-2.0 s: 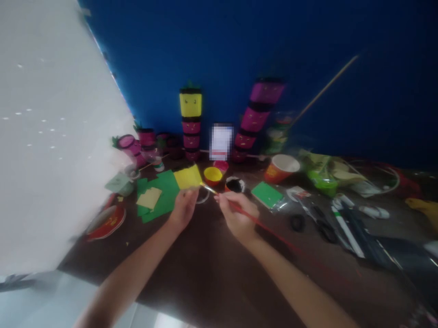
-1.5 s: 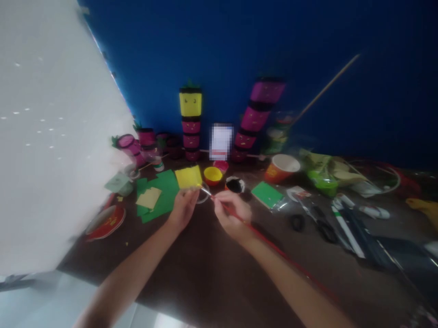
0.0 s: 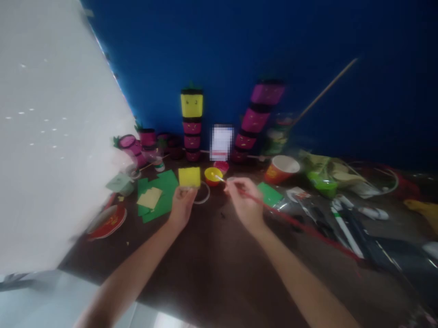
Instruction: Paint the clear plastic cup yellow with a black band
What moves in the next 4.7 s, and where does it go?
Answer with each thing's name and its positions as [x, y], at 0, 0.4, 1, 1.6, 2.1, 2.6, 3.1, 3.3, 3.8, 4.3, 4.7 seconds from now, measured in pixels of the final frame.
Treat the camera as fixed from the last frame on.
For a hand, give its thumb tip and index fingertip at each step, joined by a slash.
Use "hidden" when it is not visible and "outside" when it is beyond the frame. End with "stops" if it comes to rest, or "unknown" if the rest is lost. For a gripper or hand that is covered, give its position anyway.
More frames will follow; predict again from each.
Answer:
yellow-painted plastic cup with black band: [190, 179] [191, 178] [190, 178] [188, 178] [189, 180] [189, 180] [192, 182] [197, 184] [200, 186] [205, 185] [200, 182]
long red paintbrush: [275, 211] [259, 164] [239, 162] [246, 217] [252, 237] [253, 239] [240, 230] [235, 232] [237, 232] [244, 229] [230, 227]
left hand: [193, 188]/[187, 189] [194, 188]/[186, 187] [195, 189]/[184, 187] [194, 189]/[186, 187] [195, 190]/[186, 190] [195, 190]/[185, 190] [199, 192]/[196, 189] [204, 198]/[201, 193] [208, 203]/[206, 191] [197, 199]/[203, 194] [198, 194]/[201, 191]
right hand: [228, 183]/[228, 185] [228, 168]/[225, 173] [221, 168]/[218, 173] [219, 197]/[220, 200] [213, 203]/[215, 207] [214, 204]/[216, 210] [220, 196]/[219, 190] [208, 202]/[218, 189] [207, 203]/[220, 191] [212, 201]/[222, 191] [220, 196]/[224, 186]

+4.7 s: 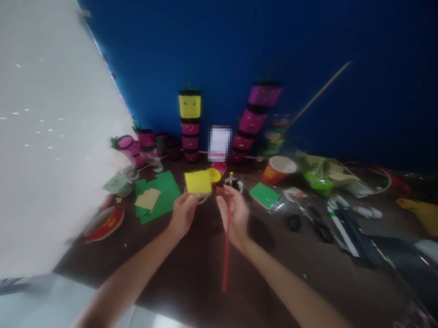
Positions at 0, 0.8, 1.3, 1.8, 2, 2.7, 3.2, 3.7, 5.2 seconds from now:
long red paintbrush: [228, 228] [246, 221] [255, 236] [255, 239] [255, 239] [254, 242] [252, 244] [252, 244] [258, 229]
left hand: [196, 195]/[199, 192] [191, 189]/[192, 187] [192, 189]/[194, 188] [193, 190]/[193, 188] [193, 190]/[194, 188] [193, 190]/[192, 189] [193, 190]/[191, 188] [193, 190]/[192, 189] [191, 188]/[191, 187]
right hand: [218, 197]/[222, 186] [219, 199]/[216, 199] [218, 202]/[215, 201] [217, 203]/[214, 202] [217, 204]/[214, 203] [215, 205]/[212, 205] [214, 205]/[211, 203] [215, 206]/[211, 205] [224, 197]/[220, 194]

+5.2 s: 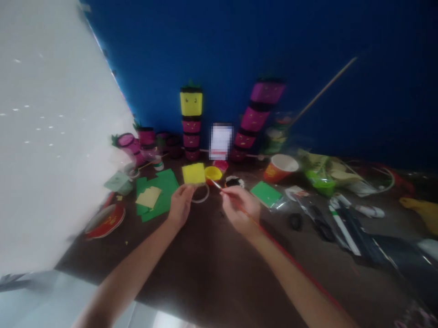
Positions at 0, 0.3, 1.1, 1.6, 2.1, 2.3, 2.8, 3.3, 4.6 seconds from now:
long red paintbrush: [260, 227] [248, 241] [244, 246] stops
right hand: [225, 195]/[222, 192] [219, 203]/[214, 201] [216, 206]/[212, 206] [214, 208]/[209, 207] [212, 210]/[208, 209] [213, 211]/[207, 210] [217, 207]/[212, 203] [213, 207]/[207, 204] [214, 207]/[210, 206]

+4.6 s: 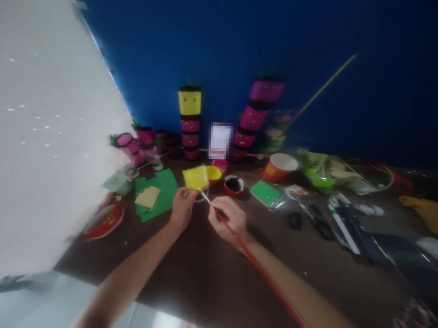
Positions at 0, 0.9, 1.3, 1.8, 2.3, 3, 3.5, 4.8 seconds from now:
yellow-painted plastic cup with black band: [196, 179] [195, 178] [196, 178] [190, 176] [185, 180] [196, 179] [200, 181] [204, 186]
long red paintbrush: [244, 247] [247, 244] [249, 243] [249, 232] [248, 235] [227, 244] [229, 247] [218, 233]
left hand: [197, 190]/[190, 191] [195, 189]/[190, 190] [195, 190]/[191, 190] [180, 180]/[184, 184] [176, 181]/[183, 184] [197, 195]/[191, 191] [204, 199]/[196, 191] [213, 208]/[198, 193]
right hand: [214, 207]/[209, 205] [218, 204]/[213, 203] [219, 202]/[216, 200] [229, 195]/[227, 191] [228, 195]/[226, 193] [208, 204]/[221, 198] [206, 206]/[220, 200] [203, 207]/[218, 190]

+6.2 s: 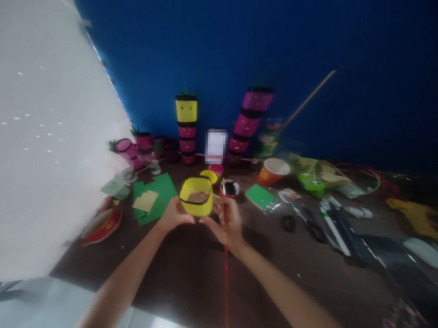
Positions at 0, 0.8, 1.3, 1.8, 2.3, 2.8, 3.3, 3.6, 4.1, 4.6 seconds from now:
yellow-painted plastic cup with black band: [196, 196] [182, 180] [183, 178] [183, 177] [185, 179] stops
long red paintbrush: [227, 248] [278, 207] [242, 168] [267, 184] [257, 218] [256, 220] [258, 218] [257, 219] stops
left hand: [196, 222]/[199, 198] [182, 193]/[185, 192] [183, 188]/[184, 189] [182, 189]/[185, 187] [182, 189]/[187, 189] [183, 189]/[187, 190] stops
right hand: [200, 220]/[216, 205] [239, 187]/[231, 181] [218, 173]/[216, 177] [223, 176]/[221, 175] [219, 199]/[213, 198] [218, 200]/[212, 201] stops

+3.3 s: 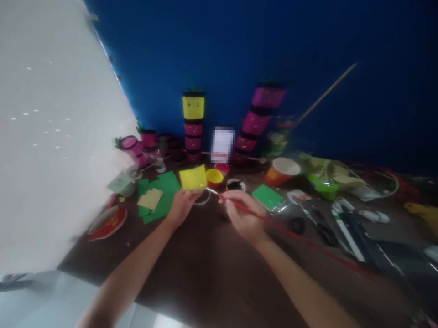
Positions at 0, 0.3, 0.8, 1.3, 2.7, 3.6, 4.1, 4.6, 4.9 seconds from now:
long red paintbrush: [270, 220] [269, 221] [269, 223] [270, 224] [263, 231] [262, 232] [257, 238] [259, 233] [255, 241]
right hand: [227, 200]/[222, 200] [227, 201]/[222, 202] [227, 202]/[223, 202] [228, 202]/[223, 202] [226, 204]/[221, 205] [224, 205]/[218, 206] [222, 206]/[216, 204] [224, 204]/[217, 198] [216, 206]/[214, 201]

